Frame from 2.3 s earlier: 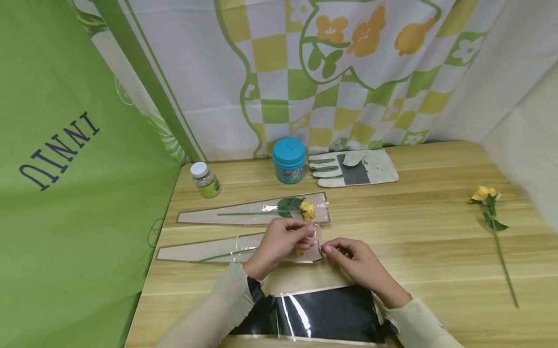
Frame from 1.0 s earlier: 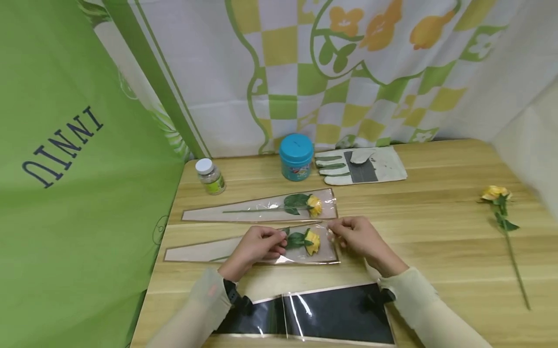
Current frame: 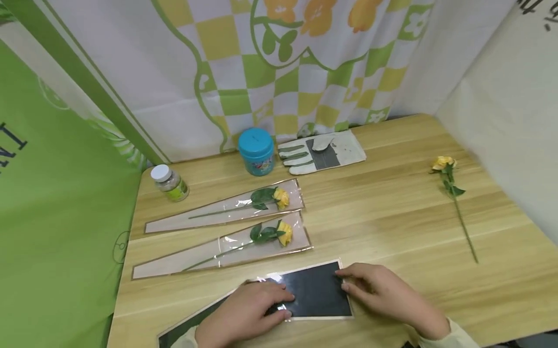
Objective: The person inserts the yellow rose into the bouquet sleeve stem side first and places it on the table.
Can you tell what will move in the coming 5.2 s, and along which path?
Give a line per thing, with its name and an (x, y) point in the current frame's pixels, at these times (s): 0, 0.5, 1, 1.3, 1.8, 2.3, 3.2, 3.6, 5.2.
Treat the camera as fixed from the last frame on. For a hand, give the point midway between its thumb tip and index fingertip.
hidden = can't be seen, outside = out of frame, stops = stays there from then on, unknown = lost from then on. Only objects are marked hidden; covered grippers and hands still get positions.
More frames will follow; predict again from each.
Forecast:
black bouquet sleeve: (266, 304) (238, 300) (234, 301) (234, 302) (235, 302) (229, 302) (231, 303) (230, 301) (233, 293)
left hand: (297, 305) (293, 303) (296, 299) (297, 294) (296, 293) (294, 286) (292, 276) stops
right hand: (339, 279) (322, 279) (312, 281) (306, 281) (317, 268) (304, 272) (297, 275) (297, 273) unknown

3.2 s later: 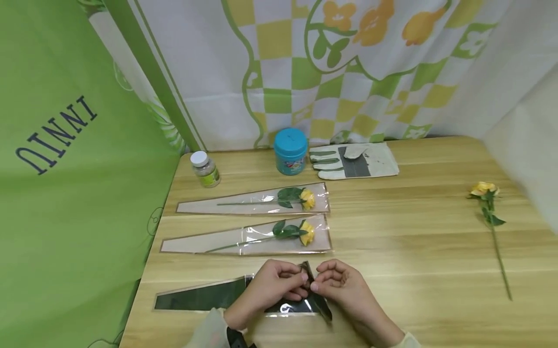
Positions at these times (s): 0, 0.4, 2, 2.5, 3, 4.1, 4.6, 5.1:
black bouquet sleeve: (248, 293) (247, 290) (251, 283) stops
yellow rose with long stem: (493, 230) (493, 230) hidden hidden hidden (399, 220) (388, 229) (391, 248)
left hand: (312, 276) (311, 278) (313, 275) (313, 272) (312, 272) (314, 268) (320, 268) (324, 269)

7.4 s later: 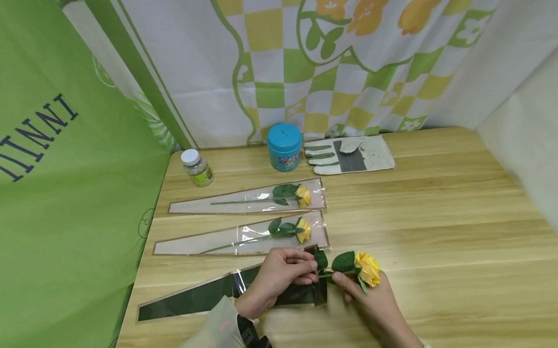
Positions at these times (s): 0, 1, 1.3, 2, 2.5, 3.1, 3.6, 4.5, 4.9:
black bouquet sleeve: (241, 287) (239, 303) (241, 308) (245, 314) (244, 314) (241, 305) (238, 300) (234, 283) (235, 287)
yellow rose with long stem: (318, 276) (316, 274) (317, 275) (314, 284) (313, 287) (308, 284) (304, 279) (292, 275) (287, 275)
right hand: (340, 270) (340, 260) (342, 258) (336, 263) (337, 263) (334, 263) (346, 256) (347, 254) (341, 253)

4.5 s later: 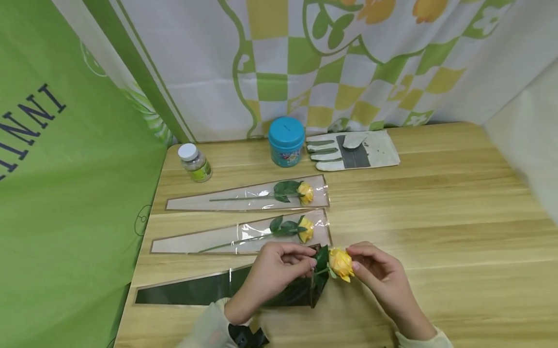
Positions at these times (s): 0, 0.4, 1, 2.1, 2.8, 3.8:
yellow rose with long stem: (295, 277) (290, 277) (280, 278) (268, 277) (261, 279) (255, 283)
left hand: (320, 257) (321, 256) (321, 254) (318, 251) (321, 251) (304, 245)
right hand: (352, 256) (346, 255) (338, 265) (326, 265) stops

